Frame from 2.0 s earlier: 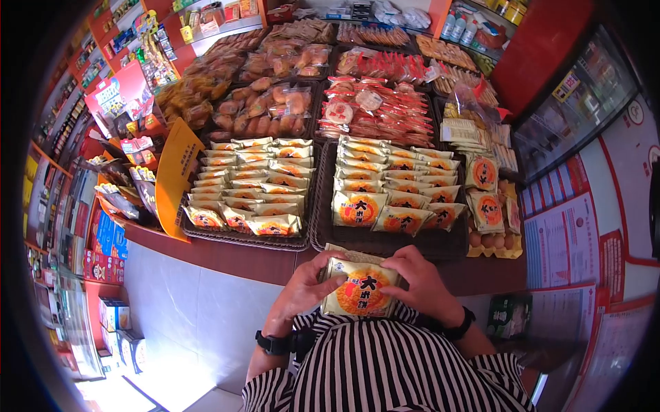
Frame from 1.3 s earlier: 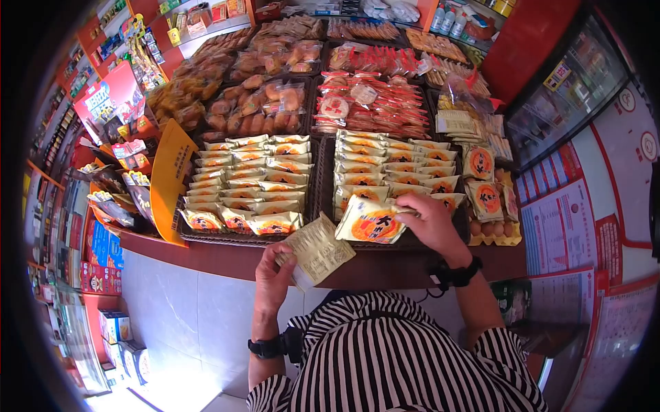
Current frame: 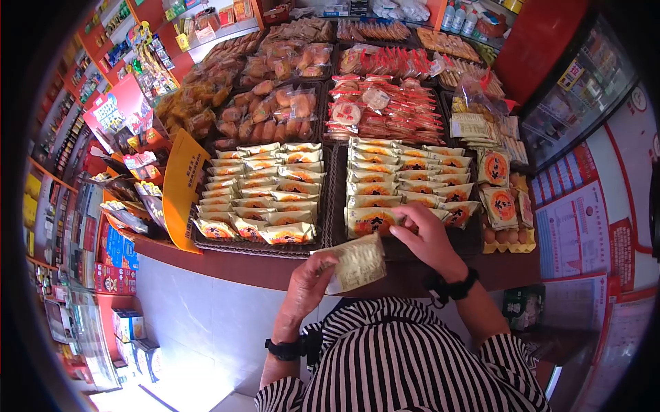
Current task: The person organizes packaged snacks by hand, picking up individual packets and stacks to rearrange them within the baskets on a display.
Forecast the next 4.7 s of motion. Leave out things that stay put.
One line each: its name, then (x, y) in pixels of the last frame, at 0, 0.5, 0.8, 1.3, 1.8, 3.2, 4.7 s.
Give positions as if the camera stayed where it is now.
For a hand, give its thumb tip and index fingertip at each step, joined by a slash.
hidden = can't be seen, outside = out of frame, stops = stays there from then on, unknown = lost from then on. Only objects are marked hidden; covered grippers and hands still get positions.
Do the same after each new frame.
yellow rice cracker packet: (354, 264) (411, 261) (427, 256) (461, 249) (490, 238) (448, 226) (450, 222)
left hand: (331, 269)/(331, 261) (400, 265)/(397, 245) (421, 259)/(417, 242) (458, 270)/(475, 266) (490, 272)/(475, 245) (444, 226)/(441, 217) (451, 239)/(449, 233)
right hand: (395, 231)/(400, 209) (442, 252)/(441, 250) (469, 247)/(470, 243) (506, 254)/(487, 251) (519, 249)/(515, 226) (478, 222)/(479, 220) (474, 217)/(478, 213)

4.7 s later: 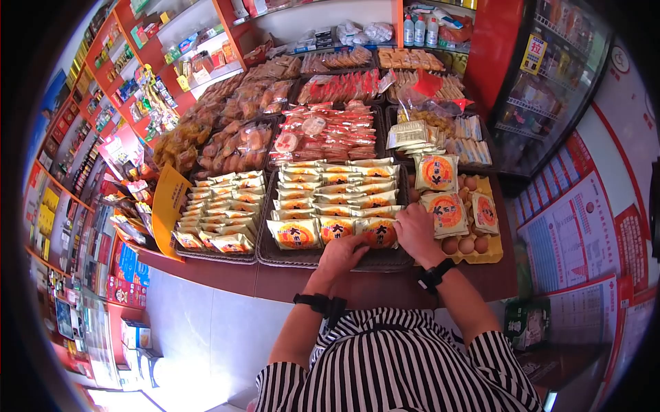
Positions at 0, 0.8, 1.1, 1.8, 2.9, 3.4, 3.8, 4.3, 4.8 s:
yellow rice cracker packet: (447, 214) (447, 214) (442, 211) (429, 215) (341, 252) (247, 238) (312, 245) (332, 240) (332, 239)
left hand: (367, 248)/(366, 242) (368, 251)/(367, 247) (368, 252)/(366, 250) (362, 250)/(359, 242) (345, 296)/(340, 259) (233, 254)/(226, 234) (298, 243)/(305, 223) (313, 234)/(309, 224) (324, 256)/(324, 247)
right hand: (396, 225)/(400, 220) (438, 238)/(446, 211) (443, 232)/(444, 209) (448, 228)/(446, 210) (369, 272)/(370, 250) (361, 246)/(361, 227) (339, 240)/(342, 233) (360, 237)/(366, 238) (358, 240)/(369, 235)

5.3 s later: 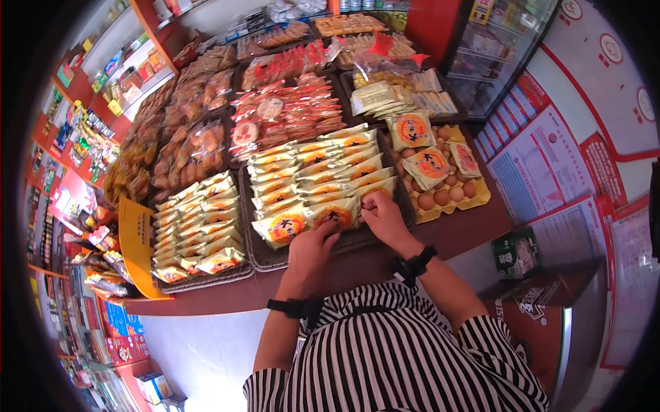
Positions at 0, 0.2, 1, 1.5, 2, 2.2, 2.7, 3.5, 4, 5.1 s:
yellow rice cracker packet: (428, 167) (428, 167) (422, 169) (366, 210) (280, 235) (283, 237) (265, 242) (240, 277) (237, 273) (248, 264)
left hand: (337, 236)/(333, 225) (337, 237)/(334, 229) (334, 236)/(330, 232) (337, 245)/(336, 238) (272, 254)/(271, 237) (272, 257)/(273, 241) (244, 256)/(256, 250) (222, 274)/(237, 274) (225, 272)/(232, 279) (230, 273)/(242, 266)
right hand: (364, 210)/(370, 203) (419, 174)/(424, 166) (435, 186)/(414, 152) (374, 230)/(366, 177) (310, 236)/(304, 213) (307, 242)/(303, 234) (299, 253)/(311, 254) (263, 279)/(268, 274) (260, 273)/(259, 267) (278, 244)/(281, 240)

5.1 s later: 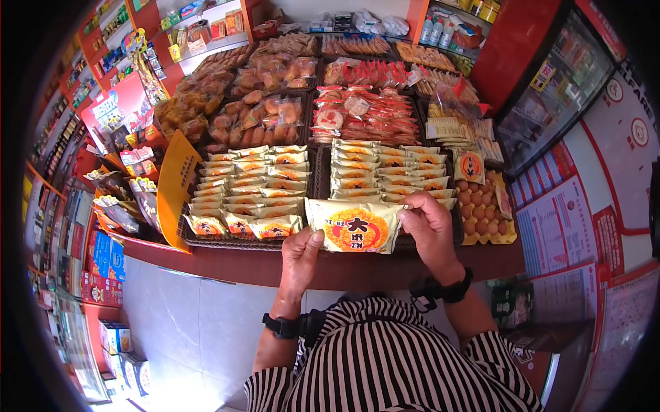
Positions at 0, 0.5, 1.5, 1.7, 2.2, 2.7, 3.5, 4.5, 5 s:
yellow rice cracker packet: (354, 227) (369, 207) (355, 217) (355, 217) (358, 219) (370, 216) stops
yellow rice cracker packet: (503, 200) (503, 200) (503, 200) (503, 200) (503, 200) (503, 200) (506, 199) (456, 203) (460, 206)
left hand: (321, 233)/(329, 232) (336, 216)/(332, 213) (329, 218)/(323, 219) (330, 219)/(324, 221) (332, 221)/(319, 209) (338, 234)/(335, 226) (416, 222)/(417, 217) (443, 212)/(438, 197) (443, 214)/(437, 224)
right hand: (402, 213)/(403, 210) (403, 205)/(410, 206) (379, 220)/(385, 207) (379, 220)/(385, 205) (382, 221)/(388, 206) (490, 208)/(494, 201) (501, 217)/(509, 204) (487, 216)/(491, 198) (473, 222)/(468, 218)

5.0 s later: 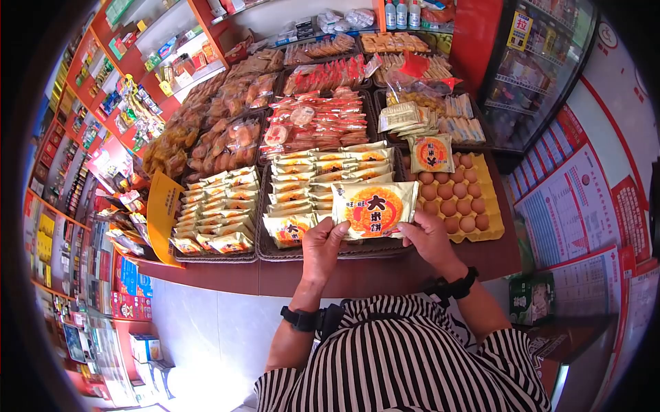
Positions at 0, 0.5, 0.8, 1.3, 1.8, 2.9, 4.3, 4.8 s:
yellow rice cracker packet: (374, 210) (380, 227) (382, 200) (381, 221) (379, 225) (379, 222) stops
yellow rice cracker packet: (431, 153) (431, 153) (431, 153) (431, 153) (431, 153) (431, 153) (429, 154) (419, 195)
left hand: (347, 223)/(346, 233) (346, 222)/(340, 219) (344, 195)/(335, 192) (354, 223)/(349, 216) (354, 223)/(349, 220) (367, 242)/(366, 239) (360, 247)/(359, 243) (355, 249)/(344, 224)
right hand: (398, 227)/(396, 222) (401, 224)/(393, 214) (405, 197)/(403, 186) (401, 218)/(407, 209) (405, 221)/(409, 212) (404, 219)/(409, 209) (441, 162)/(447, 160) (439, 184)/(438, 181)

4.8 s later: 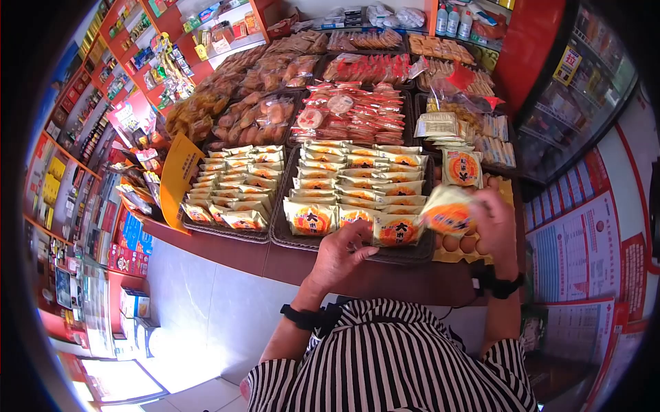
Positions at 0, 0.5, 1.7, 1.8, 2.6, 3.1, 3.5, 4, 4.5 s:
yellow rice cracker packet: (451, 212) (329, 261) (354, 231) (355, 229) (351, 226) (353, 223) (350, 231) stops
yellow rice cracker packet: (462, 169) (462, 169) (462, 169) (462, 169) (462, 169) (462, 169) (462, 169) (461, 167) (483, 174)
left hand: (375, 252)/(369, 225) (313, 262)/(315, 256) (328, 234)/(321, 230) (329, 234)/(321, 231) (353, 250)/(352, 244) (357, 241)/(359, 236) (351, 245)/(353, 243) (349, 248)/(350, 247) (346, 248)/(348, 244)
right hand: (473, 206)/(472, 202) (340, 266)/(339, 242) (369, 237)/(380, 226) (371, 232)/(382, 221) (379, 232)/(386, 233) (381, 231)/(386, 232) (470, 185)/(480, 183) (464, 173)/(488, 165) (496, 179)/(495, 173)

